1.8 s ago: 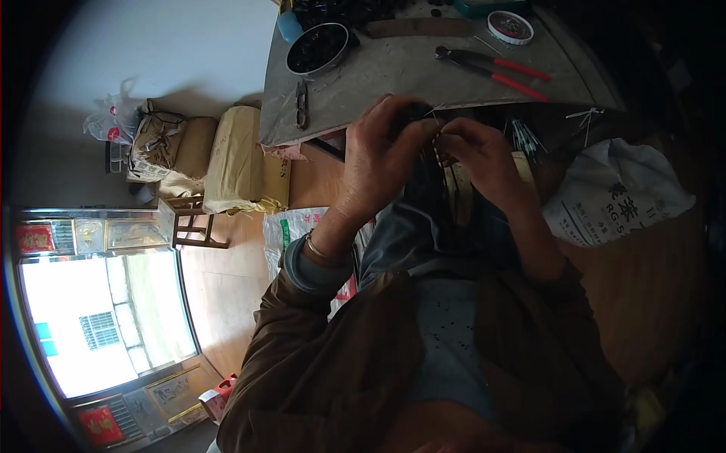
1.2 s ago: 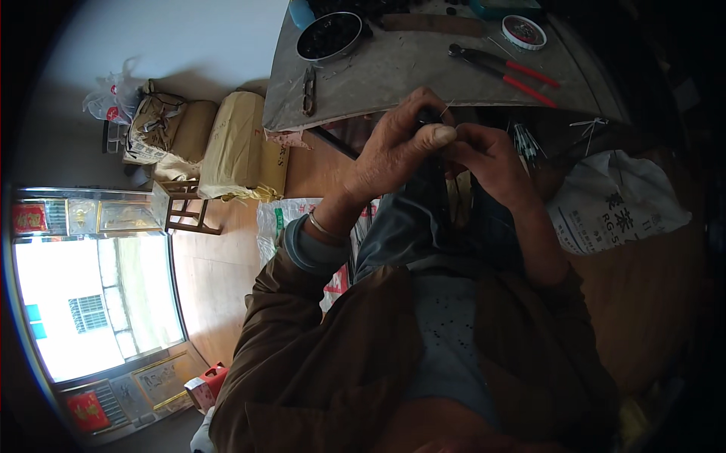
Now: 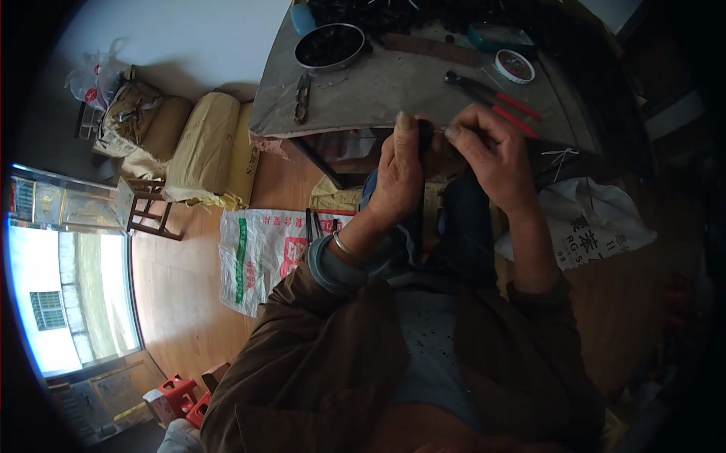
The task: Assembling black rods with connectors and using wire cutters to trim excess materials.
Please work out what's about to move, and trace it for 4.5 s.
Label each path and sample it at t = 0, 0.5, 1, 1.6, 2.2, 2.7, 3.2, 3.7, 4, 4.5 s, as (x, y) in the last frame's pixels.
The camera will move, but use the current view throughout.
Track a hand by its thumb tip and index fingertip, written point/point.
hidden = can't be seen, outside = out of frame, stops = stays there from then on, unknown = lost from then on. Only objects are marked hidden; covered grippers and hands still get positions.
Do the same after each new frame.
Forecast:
red-handled wire cutters: (488, 96) (486, 94) (499, 103) (478, 136) (452, 188) (455, 188) (462, 177) (460, 175) (461, 194) (466, 195)
black rod bundle with connector: (421, 164) (400, 181) (408, 191) (407, 205) (397, 216) (396, 223) (395, 224) (396, 224) (397, 223) (406, 217)
left hand: (398, 115)/(437, 146) (370, 111)/(411, 140) (381, 100)/(421, 136) (390, 102)/(427, 132) (387, 106)/(425, 136) (387, 114)/(424, 147) (389, 116)/(425, 151) (386, 116)/(425, 149) (397, 114)/(431, 152) (408, 117)/(439, 161)
right hand: (449, 130)/(449, 130) (499, 107)/(509, 105) (500, 134)/(513, 128) (524, 155)/(526, 139) (462, 241)/(462, 221) (467, 231)/(461, 220) (474, 213)/(472, 195) (476, 185)/(473, 167) (468, 209)/(460, 215) (466, 210)/(468, 232)

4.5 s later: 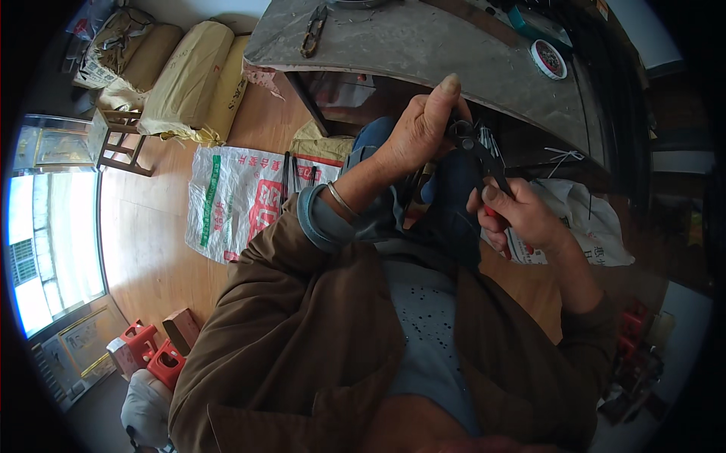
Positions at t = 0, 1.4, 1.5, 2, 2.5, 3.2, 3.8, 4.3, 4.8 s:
red-handled wire cutters: (489, 173) (538, 44) (538, 43) (563, 38) (494, 64) (419, 60) (407, 76) (422, 84) (432, 158)
black rod bundle with connector: (417, 181) (437, 116) (437, 118) (444, 128) (416, 118) (323, 166) (301, 178) (316, 174) (316, 167)
left hand: (449, 73)/(464, 128) (410, 63)/(440, 106) (411, 64)/(441, 106) (416, 63)/(453, 109) (422, 75)/(441, 65) (351, 92)/(391, 75) (343, 93)/(381, 78) (356, 87)/(394, 73) (342, 64)/(406, 101)
right hand: (483, 189)/(478, 211) (539, 49)/(544, 47) (539, 49)/(545, 47) (555, 46)/(560, 55) (464, 62)/(457, 82) (392, 68)/(394, 83) (380, 88)/(381, 107) (387, 89)/(386, 105) (424, 171)/(409, 158)

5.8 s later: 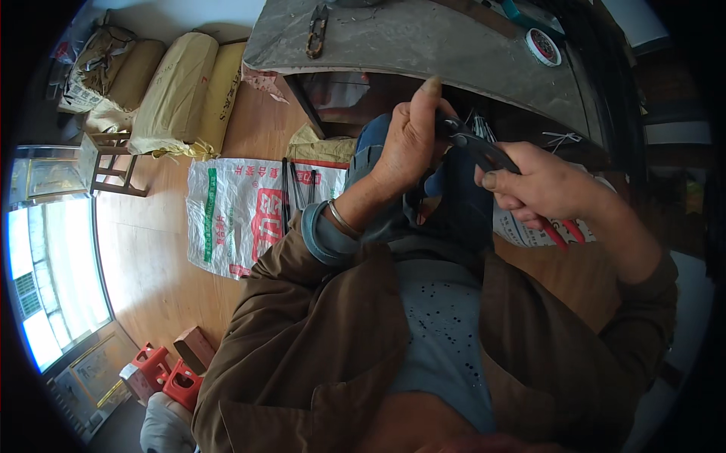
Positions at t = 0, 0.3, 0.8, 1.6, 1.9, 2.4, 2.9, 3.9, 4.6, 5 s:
red-handled wire cutters: (501, 168) (471, 72) (507, 72) stops
black rod bundle with connector: (416, 190) (359, 91) (261, 231) (318, 200) stops
bunch of long thin black rods: hidden hidden hidden (610, 65) (643, 26) (568, 12) outside outside (565, 4) outside
left hand: (428, 78)/(453, 128) (237, 18)/(260, 15) (232, 144)/(226, 141) (331, 146)/(327, 142) (477, 114)/(476, 121) outside/(572, 11) outside outside outside/(585, 3) outside
right hand: (486, 181)/(484, 184) (463, 89)/(482, 77) (544, 56)/(549, 57) (612, 65)/(617, 69) (647, 38)/(653, 49) (561, 43)/(554, 51) outside (583, 78)/(586, 78) (602, 46)/(597, 42) (570, 49)/(563, 48)

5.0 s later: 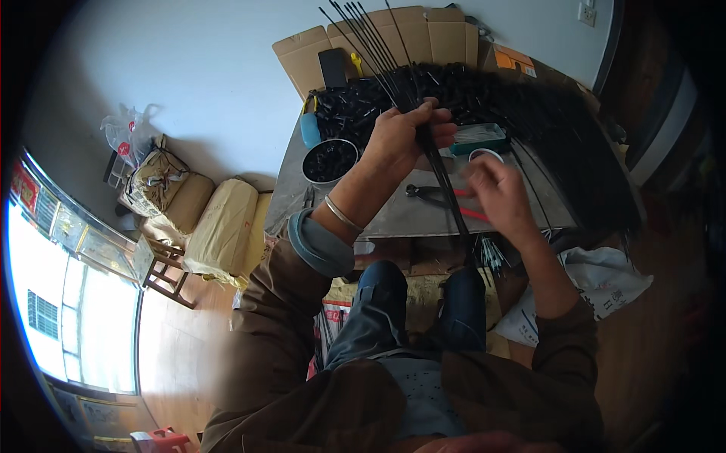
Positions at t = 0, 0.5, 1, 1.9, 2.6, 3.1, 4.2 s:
red-handled wire cutters: (451, 204) (458, 195) (478, 191) stops
bunch of long thin black rods: (423, 134) (400, 148) (387, 182) (409, 196) (410, 187) (408, 192) (416, 197)
left hand: (425, 101)/(433, 103) (408, 130)/(422, 120) (394, 197)/(416, 193) (381, 153)/(387, 141) (420, 164)/(425, 153) (418, 162)/(425, 154) (430, 169)/(434, 162)
right hand: (466, 170)/(465, 171) (461, 205)/(463, 186) (402, 174)/(398, 167) (400, 182)/(390, 182) (468, 136)/(471, 134) (444, 144)/(440, 142) (435, 158)/(447, 146)

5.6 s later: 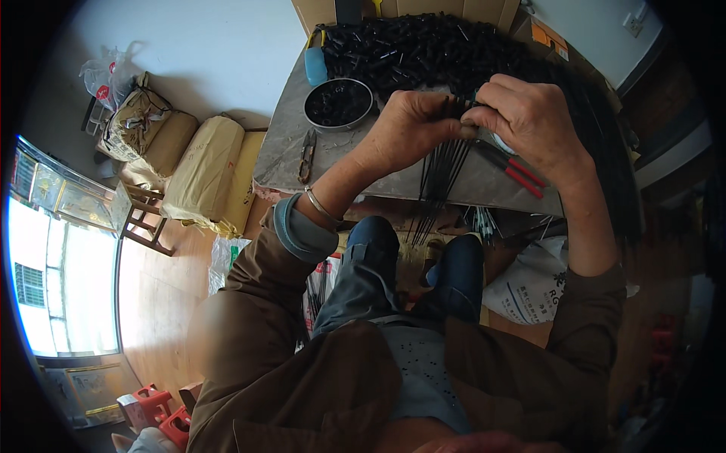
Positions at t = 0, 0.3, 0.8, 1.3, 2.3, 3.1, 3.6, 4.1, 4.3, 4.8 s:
bunch of long thin black rods: (442, 162) (443, 163) (444, 165) (445, 164) (448, 173) (439, 182) stops
thin metal wire piece: hidden hidden hidden hidden hidden (499, 76) (457, 111) (458, 112) (453, 112) (457, 107)
left hand: (469, 134)/(466, 119) (467, 132)/(472, 118) (476, 140)/(472, 126) (472, 144)/(464, 130) (452, 207)/(454, 152) (445, 220)/(439, 159) (446, 220)/(443, 161) unknown
right hand: (471, 116)/(491, 109) (473, 112)/(488, 106) (475, 114)/(494, 107) (456, 120)/(481, 98) (494, 37)/(487, 39) (508, 84)/(509, 82) (467, 109)/(465, 105) (470, 110)/(467, 105) (465, 108)/(463, 103) (466, 105)/(459, 99)

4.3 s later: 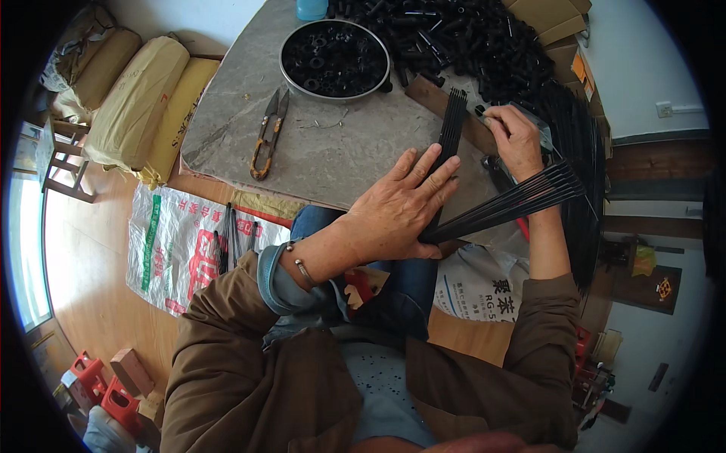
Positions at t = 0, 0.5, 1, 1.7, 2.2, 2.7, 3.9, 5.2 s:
left hand: (437, 254)/(455, 184) (436, 254)/(455, 184) (435, 254)/(454, 183) (436, 253)/(455, 181) (436, 253)/(453, 180) (435, 252)/(456, 182) (436, 253)/(456, 181) (424, 263)/(450, 196)
right hand: (495, 120)/(494, 112) (494, 114)/(490, 105) (497, 111)/(493, 103) (492, 112)/(490, 102) (497, 110)/(496, 106) (494, 112)/(496, 106) (489, 117)/(488, 107) (531, 120)/(530, 113)

